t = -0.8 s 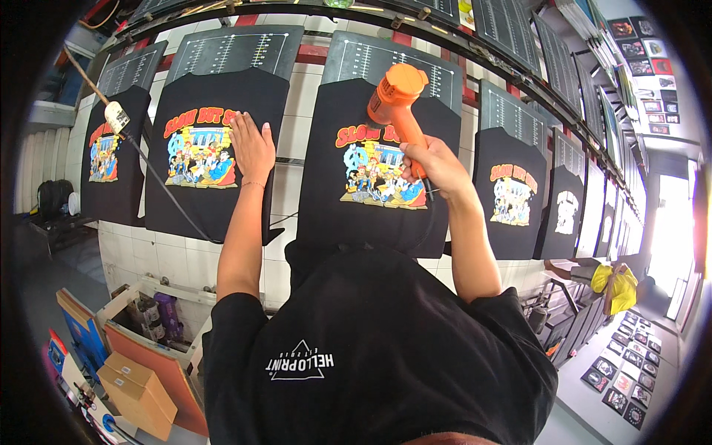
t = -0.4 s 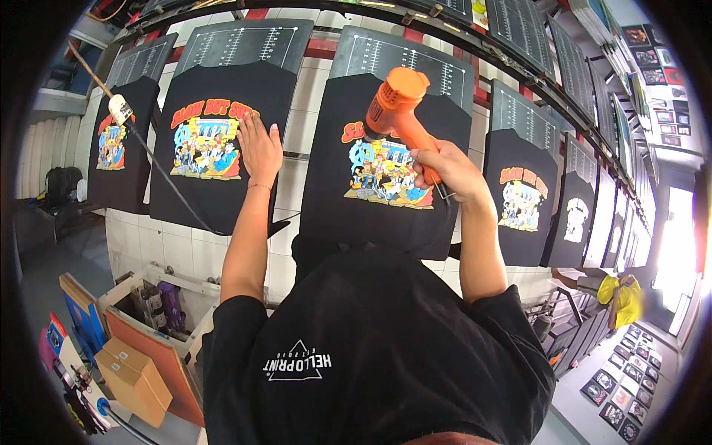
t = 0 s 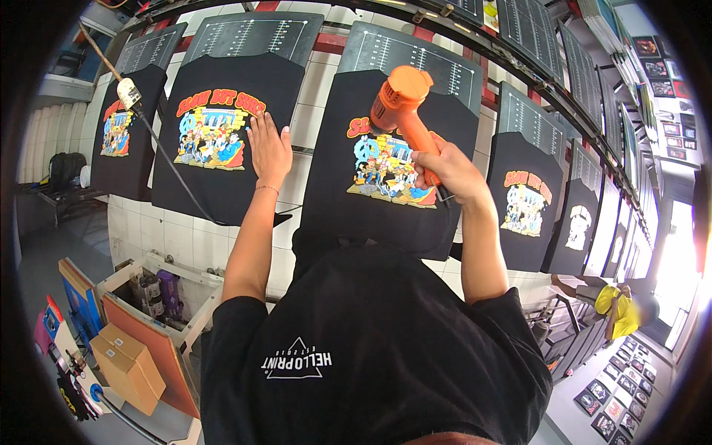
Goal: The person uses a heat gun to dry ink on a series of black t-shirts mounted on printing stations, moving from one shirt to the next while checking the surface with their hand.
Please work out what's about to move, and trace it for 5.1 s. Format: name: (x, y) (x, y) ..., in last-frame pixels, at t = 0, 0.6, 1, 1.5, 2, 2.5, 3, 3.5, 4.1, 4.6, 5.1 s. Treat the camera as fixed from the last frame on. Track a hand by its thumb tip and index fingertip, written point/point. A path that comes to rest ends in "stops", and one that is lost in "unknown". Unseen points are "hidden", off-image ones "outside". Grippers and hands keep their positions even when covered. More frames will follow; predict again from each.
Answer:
orange heat gun: (405, 111) (399, 104) (387, 102) (389, 107) (381, 112) (368, 115) (370, 112) (377, 100) (374, 101) (369, 111) (397, 105)
right hand: (414, 153)/(414, 157) (404, 147)/(407, 149) (398, 145)/(399, 146) (398, 150)/(399, 154) (395, 155)/(397, 162) (384, 159)/(388, 165) (383, 158)/(386, 165) (385, 145)/(386, 146) (386, 147)/(386, 146) (383, 159)/(386, 163) (405, 149)/(404, 150)

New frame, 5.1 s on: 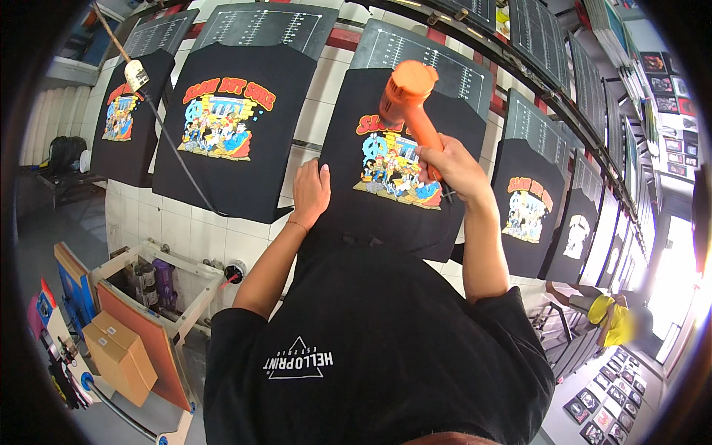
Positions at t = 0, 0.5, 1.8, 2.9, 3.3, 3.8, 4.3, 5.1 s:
orange heat gun: (411, 105) (428, 111) (479, 125) (492, 143) (498, 149) (499, 160) (494, 154) (367, 122)
left hand: (325, 168)/(317, 162) (326, 168)/(318, 157) (341, 166)/(326, 143) unknown
right hand: (416, 148)/(415, 149) (437, 150)/(436, 154) (474, 164)/(471, 170) (488, 178)/(484, 181) (493, 182)/(488, 185) (496, 193)/(491, 196) (487, 189)/(483, 191) (381, 169)/(375, 177)

